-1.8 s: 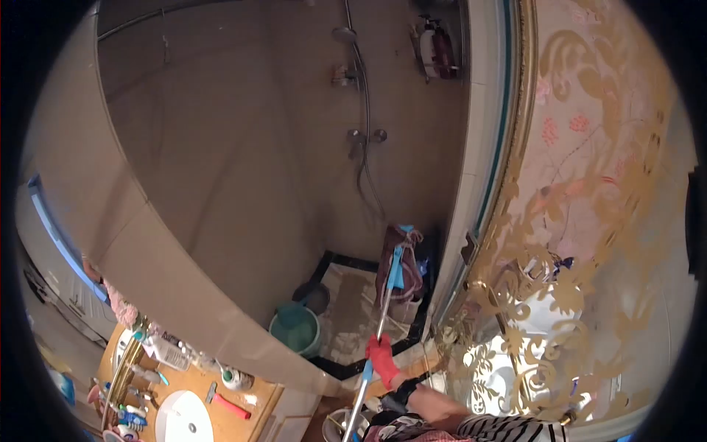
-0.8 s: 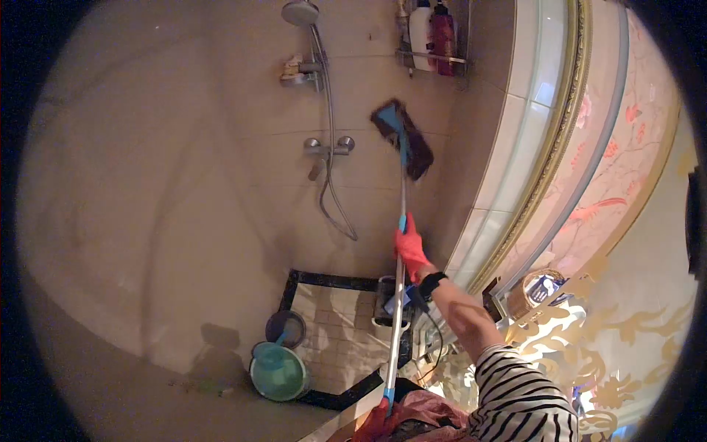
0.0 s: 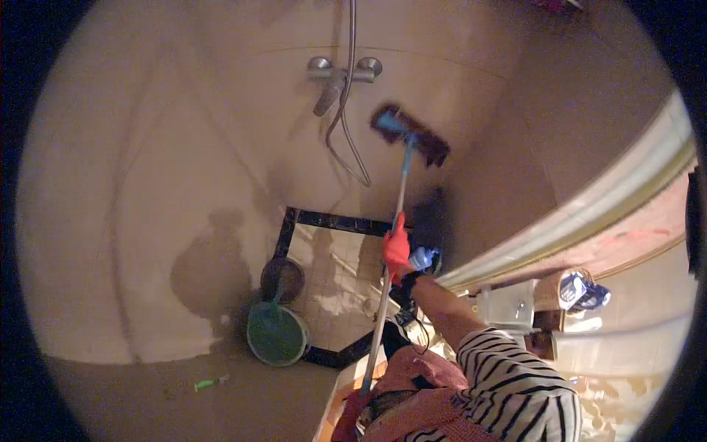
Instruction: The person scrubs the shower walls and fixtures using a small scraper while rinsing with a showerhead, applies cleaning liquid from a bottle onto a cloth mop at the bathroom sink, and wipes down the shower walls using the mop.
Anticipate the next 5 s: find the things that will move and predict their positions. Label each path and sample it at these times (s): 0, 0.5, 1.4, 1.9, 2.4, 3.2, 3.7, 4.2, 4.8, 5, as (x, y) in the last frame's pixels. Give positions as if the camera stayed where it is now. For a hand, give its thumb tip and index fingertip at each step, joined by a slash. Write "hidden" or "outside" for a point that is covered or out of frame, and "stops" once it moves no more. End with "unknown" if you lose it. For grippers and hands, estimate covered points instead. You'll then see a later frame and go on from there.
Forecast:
blue flat mop with maroon cloth: (401, 204) (421, 189) (425, 208) (411, 254) outside (204, 395) (159, 331) (164, 315) (174, 316) (178, 342)
left hand: (375, 387)/(369, 391) (364, 368)/(358, 367) (365, 354)/(357, 352) unknown
right hand: (389, 228)/(403, 208) (402, 196)/(421, 183) (406, 215)/(403, 220) unknown

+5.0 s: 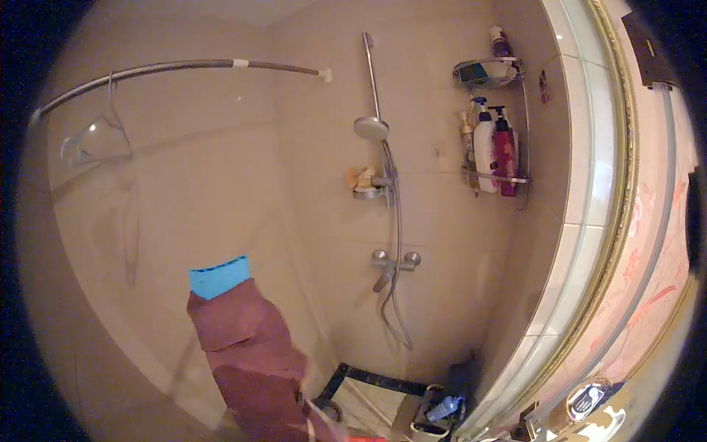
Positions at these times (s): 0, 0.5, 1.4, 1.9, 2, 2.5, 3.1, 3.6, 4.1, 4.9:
blue flat mop with maroon cloth: (260, 370) (272, 349) hidden hidden hidden hidden (348, 439) (337, 390) (340, 358) (352, 343)
small red-handled scraper: hidden hidden hidden hidden hidden outside (427, 328) (430, 293) (439, 254) (439, 251)
left hand: (267, 386)/(285, 391) (274, 360)/(296, 382) outside outside outside outside outside (344, 412)/(347, 415) (339, 370)/(343, 377) (342, 357)/(345, 364)
right hand: (308, 420)/(317, 421) (318, 438)/(325, 440) outside unknown

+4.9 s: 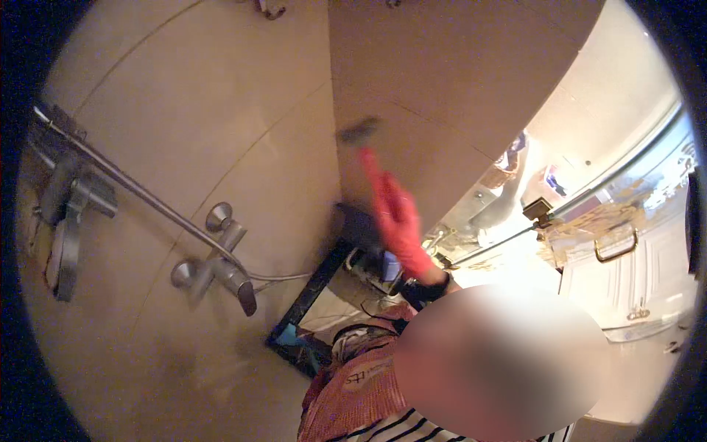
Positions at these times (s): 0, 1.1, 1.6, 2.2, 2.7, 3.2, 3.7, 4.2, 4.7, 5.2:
blue flat mop with maroon cloth: (300, 348) (310, 343) (313, 361) (334, 364) (358, 376) (352, 368) (379, 356) (389, 359) stops
small red-handled scraper: (367, 157) (188, 133) (274, 85) (316, 194) (330, 203) (321, 227) (286, 260) (297, 275) (279, 307) (255, 334)
left hand: (327, 367)/(332, 363) (328, 359)/(334, 358) (332, 368)/(338, 366) (351, 380)/(357, 379) (376, 396)/(371, 394) (373, 375)/(373, 379) (395, 356)/(396, 358) (400, 356)/(403, 360) stops
right hand: (378, 195)/(378, 170) (222, 171)/(228, 136) (280, 127)/(283, 106) (311, 204)/(302, 203) (326, 216)/(320, 214) (326, 236)/(323, 231) (301, 250)/(290, 248) (310, 265)/(301, 263) (295, 292)/(285, 290) (272, 322)/(261, 313)

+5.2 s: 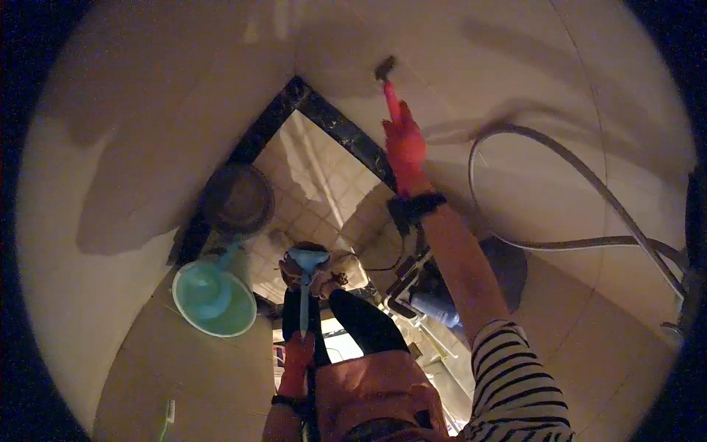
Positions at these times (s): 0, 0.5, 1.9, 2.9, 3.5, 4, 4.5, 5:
small red-handled scraper: (390, 93) (460, 126) (436, 93) hidden hidden hidden hidden hidden
left hand: (311, 332)/(302, 334) (311, 330)/(301, 329) (305, 327)/(297, 326) outside outside outside (618, 426)/(614, 411) unknown
right hand: (393, 127)/(413, 107) (446, 154)/(469, 123) (441, 137)/(449, 99) unknown

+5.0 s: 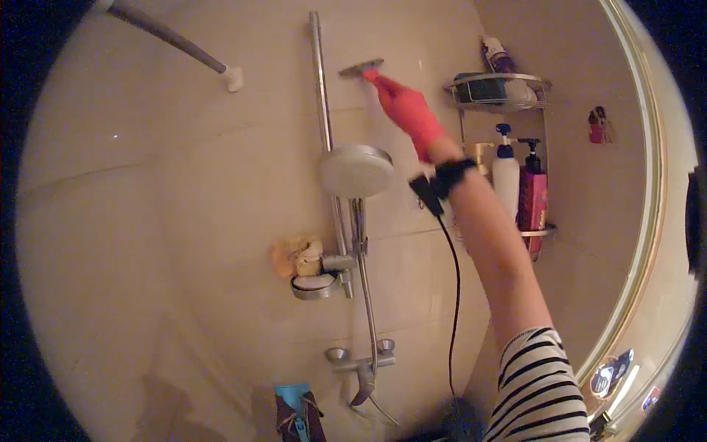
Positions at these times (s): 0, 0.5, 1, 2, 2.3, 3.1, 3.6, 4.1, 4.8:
blue flat mop with maroon cloth: (298, 420) (303, 417) (308, 429) outside outside outside outside outside outside
small red-handled scraper: (370, 75) (342, 55) (377, 97) outside outside outside stops
chrome handheld showerhead: (356, 173) (356, 173) (356, 173) hidden hidden hidden hidden hidden (461, 309)
left hand: (336, 419)/(336, 419) (334, 416)/(335, 416) (333, 427)/(333, 427) outside outside outside outside outside outside
right hand: (383, 88)/(380, 75) (353, 69)/(347, 60) (391, 114)/(383, 99) outside outside (418, 366)/(419, 351) (376, 279)/(380, 258) (388, 291)/(389, 268) (479, 328)/(479, 316)

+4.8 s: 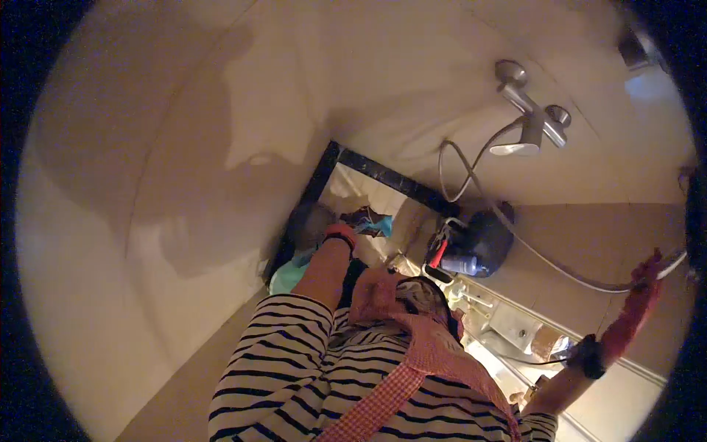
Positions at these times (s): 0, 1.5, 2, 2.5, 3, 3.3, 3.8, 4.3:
blue flat mop with maroon cloth: (356, 225) hidden hidden hidden hidden hidden (348, 209) (348, 209)
chrome handheld showerhead: (676, 256) hidden hidden hidden hidden hidden hidden (622, 210)
chrome faucet lever: (515, 148) (526, 162) (522, 160) (528, 165) (542, 170) (529, 163) (526, 168) (526, 168)
left hand: (348, 236)/(344, 233) (514, 171)/(507, 165) (507, 165)/(499, 162) (509, 173)/(505, 169) (517, 184)/(512, 177) (509, 162)/(502, 163) (461, 193)/(459, 181) (351, 242)/(349, 235)

